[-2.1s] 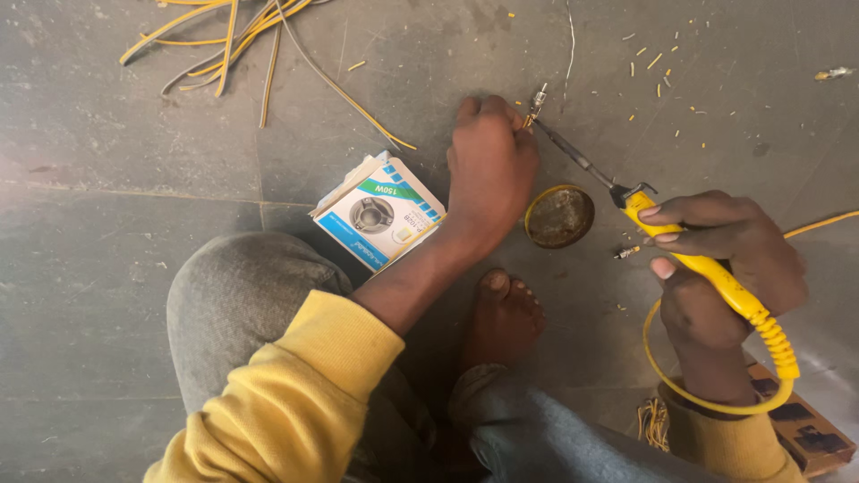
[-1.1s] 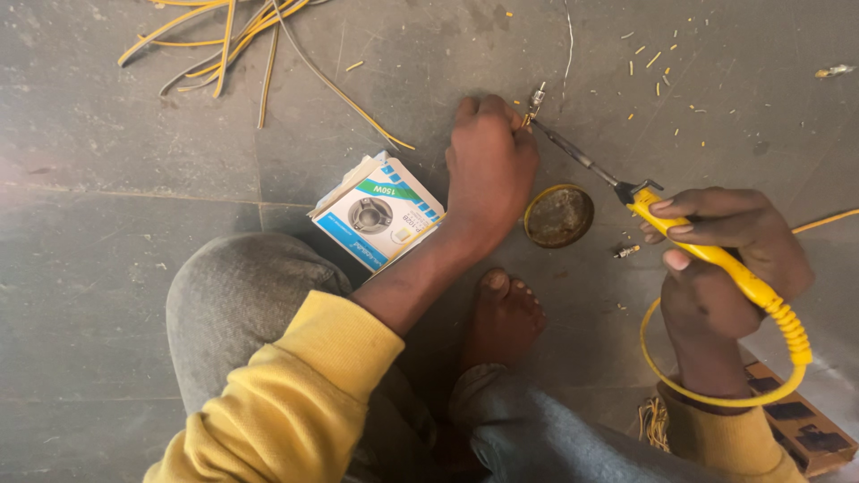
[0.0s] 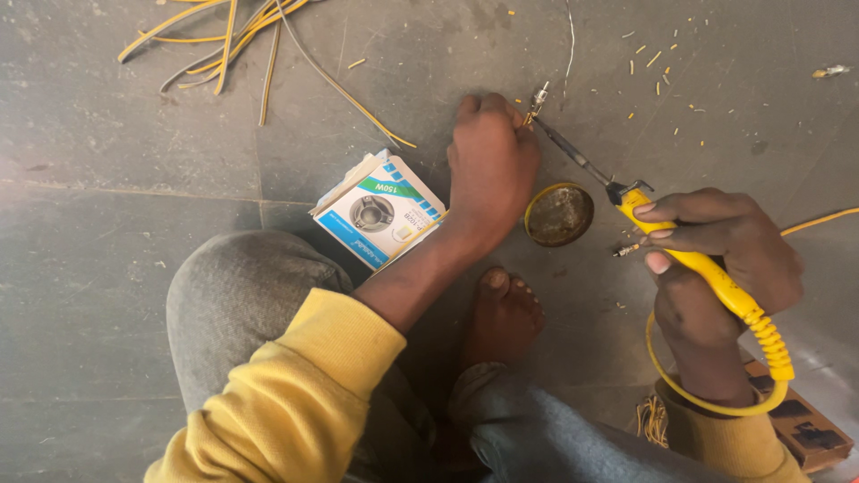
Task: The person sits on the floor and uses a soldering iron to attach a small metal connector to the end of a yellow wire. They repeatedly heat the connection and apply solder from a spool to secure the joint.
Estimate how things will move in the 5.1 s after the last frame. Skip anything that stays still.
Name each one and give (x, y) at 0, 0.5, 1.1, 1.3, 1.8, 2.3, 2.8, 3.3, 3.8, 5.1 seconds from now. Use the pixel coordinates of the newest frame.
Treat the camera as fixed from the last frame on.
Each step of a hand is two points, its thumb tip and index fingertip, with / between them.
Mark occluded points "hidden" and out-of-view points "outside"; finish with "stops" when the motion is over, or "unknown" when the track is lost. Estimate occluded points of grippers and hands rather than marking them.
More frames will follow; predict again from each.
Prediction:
yellow soldering iron: (660, 233) (666, 227) (643, 237) (653, 238) (654, 240) (653, 238) (657, 231) (667, 229) stops
right hand: (640, 242)/(661, 236) (646, 231)/(659, 228) (624, 230)/(634, 229) (629, 230)/(644, 235) (629, 229)/(648, 234) (631, 226)/(644, 230) (633, 220)/(656, 224) (640, 216)/(661, 221) (639, 224)/(660, 229) (642, 223)/(660, 222)

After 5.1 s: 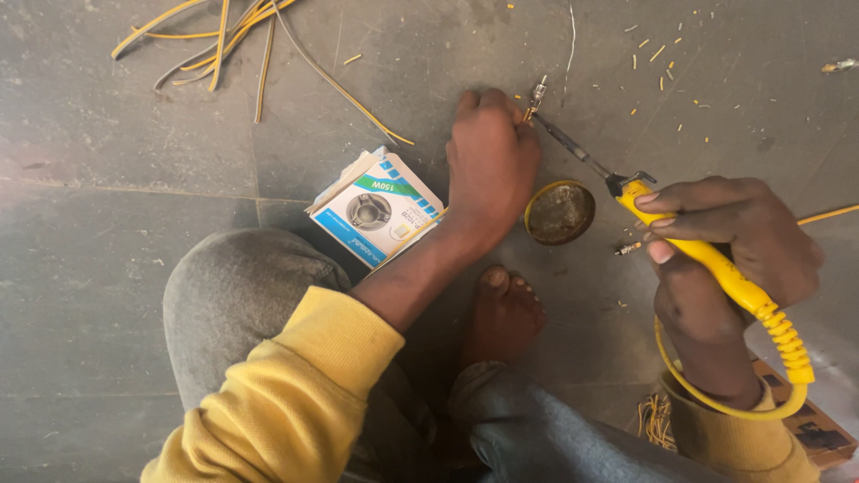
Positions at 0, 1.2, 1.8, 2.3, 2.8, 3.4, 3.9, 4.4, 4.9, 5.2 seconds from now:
yellow soldering iron: (667, 228) (717, 214) (733, 194) (727, 187) (736, 166) (705, 181) stops
left hand: (517, 126)/(512, 118) (515, 126)/(511, 118) (514, 127)/(511, 119) (512, 125)/(511, 120) (514, 127)/(511, 123) (524, 121)/(515, 124) (524, 124)/(516, 125) (530, 119)/(520, 122) stops
right hand: (642, 222)/(661, 220) (708, 213)/(713, 212) (756, 207)/(753, 202) (752, 197)/(744, 192) (792, 168)/(779, 172) (751, 178)/(735, 179) (748, 181)/(734, 187) (747, 174)/(729, 173) stops

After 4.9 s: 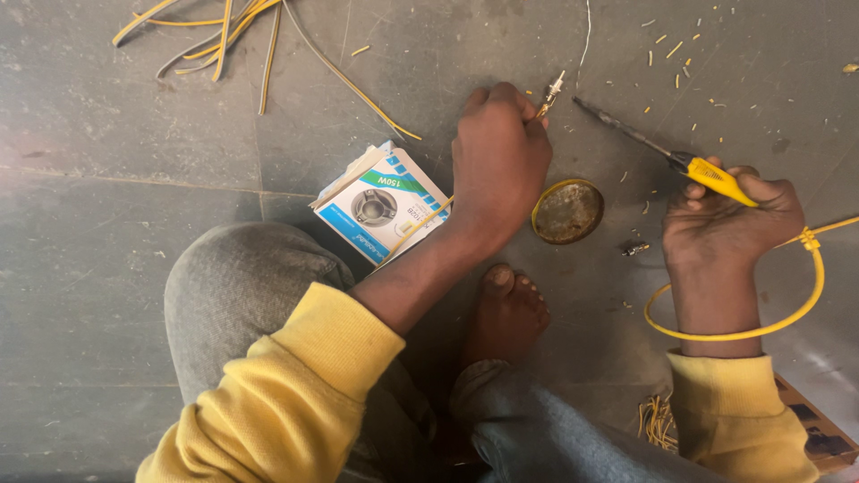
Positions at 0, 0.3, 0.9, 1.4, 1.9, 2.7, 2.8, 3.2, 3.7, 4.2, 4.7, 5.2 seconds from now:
yellow soldering iron: (713, 178) (713, 179) (717, 172) (718, 174) (724, 175) (823, 205) (820, 206) (790, 236) (725, 225) (713, 223) (697, 239) (702, 238)
yellow wire with metal connector: (545, 106) (546, 106) (547, 105) (552, 107) (554, 115) stops
left hand: (538, 109)/(529, 110) (539, 107)/(530, 108) (529, 115)/(529, 115) (537, 112)/(531, 120) (530, 125)/(532, 128) (536, 126)/(532, 124) (542, 124)/(533, 125) (540, 131)/(532, 125) (544, 125)/(536, 119) (543, 128)/(535, 123) (538, 132)/(532, 129) (534, 132)/(536, 124)
right hand: (758, 175)/(739, 172) (761, 174)/(742, 173) (761, 168)/(742, 166) (764, 169)/(745, 168) (775, 172)/(754, 173) outside/(845, 213) outside/(842, 214) (858, 259)/(813, 253) (763, 244)/(738, 236) (739, 236)/(732, 224) (698, 249)/(707, 236) (703, 246)/(717, 228)

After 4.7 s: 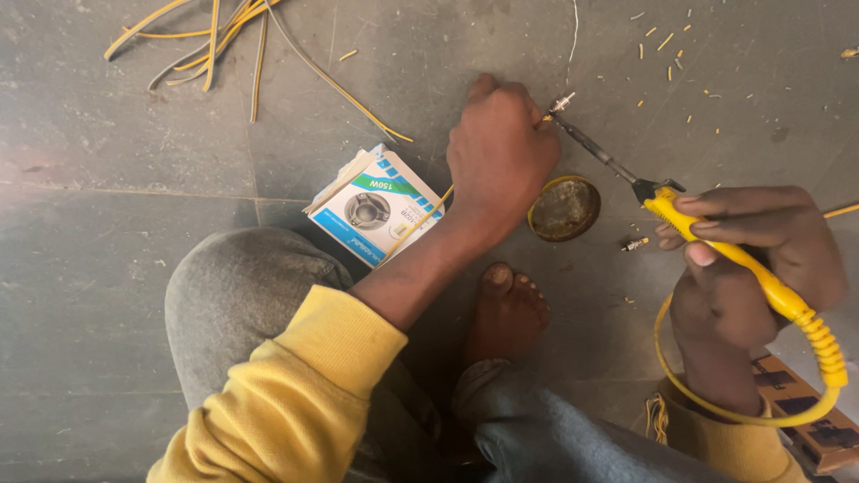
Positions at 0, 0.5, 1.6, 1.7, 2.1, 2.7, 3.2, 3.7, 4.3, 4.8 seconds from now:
yellow soldering iron: (698, 229) (702, 229) (693, 228) (696, 227) (702, 232) (685, 236) (689, 236) (671, 243) (680, 243) (682, 240)
right hand: (699, 240)/(708, 226) (703, 236)/(718, 218) (700, 239)/(707, 226) (704, 239)/(709, 224) (711, 247)/(724, 225) (687, 236)/(696, 237) (696, 242)/(705, 229) (655, 239)/(672, 243) (671, 235)/(679, 241) (677, 240)/(685, 240)

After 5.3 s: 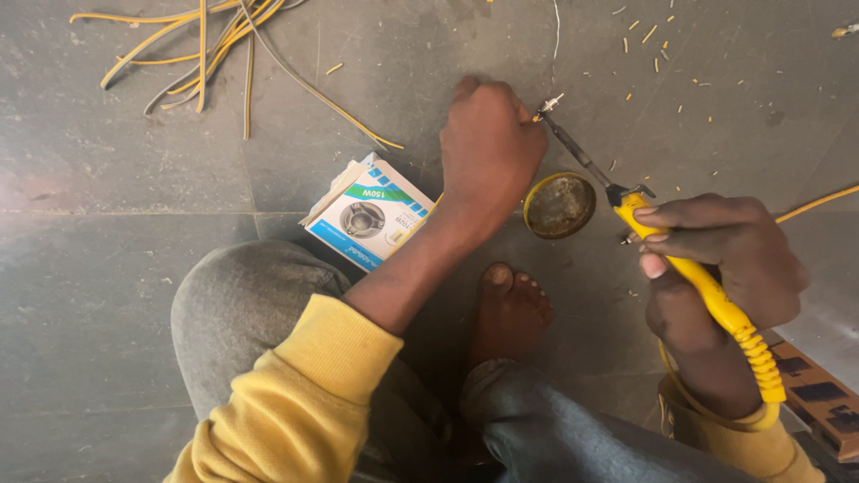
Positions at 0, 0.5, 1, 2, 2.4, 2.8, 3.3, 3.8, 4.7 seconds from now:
yellow soldering iron: (656, 236) (719, 230) (719, 178) (723, 182) (709, 172) (719, 185) (719, 159) (742, 225) (673, 248)
left hand: (518, 126)/(518, 123) (518, 124)/(518, 118) (519, 125)/(517, 120) (517, 125)/(515, 121) (516, 126)/(515, 122) (517, 123)/(515, 118) (518, 124)/(519, 119) (517, 121)/(519, 120) (515, 121)/(516, 106)
right hand: (653, 245)/(664, 249) (706, 241)/(703, 215) (750, 180)/(737, 183) (755, 185)/(745, 190) (744, 177)/(731, 178) (753, 200)/(739, 195) (767, 162)/(754, 164) (783, 224)/(769, 232) (721, 249)/(702, 248)

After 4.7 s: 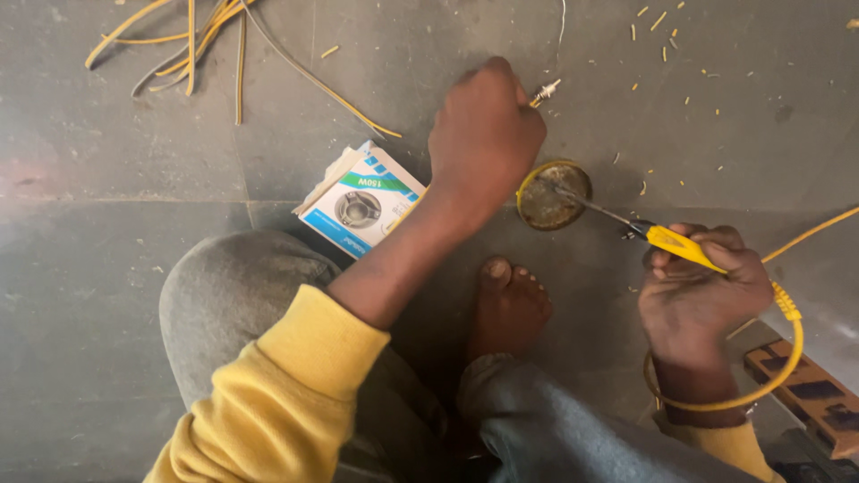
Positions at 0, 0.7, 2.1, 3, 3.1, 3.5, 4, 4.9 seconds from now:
yellow soldering iron: (675, 244) (641, 256) (716, 272) (705, 255) (691, 253) (682, 247) (655, 264) (729, 192)
yellow wire with metal connector: (538, 99) (550, 120) (545, 117) (552, 130) (550, 130) (551, 129) (550, 123) (548, 118)
left hand: (513, 111)/(514, 96) (544, 115)/(538, 116) (531, 117)/(515, 120) (525, 119)/(530, 118) (524, 119)/(530, 118) (525, 118)/(528, 117) (522, 121)/(526, 114) (521, 109)/(522, 107)
right hand: (724, 246)/(704, 244) (680, 256)/(669, 254) (755, 272)/(740, 273) (753, 269)/(742, 263) (731, 264)/(724, 254) (714, 258)/(710, 248) (659, 269)/(663, 266) (706, 199)/(703, 194)

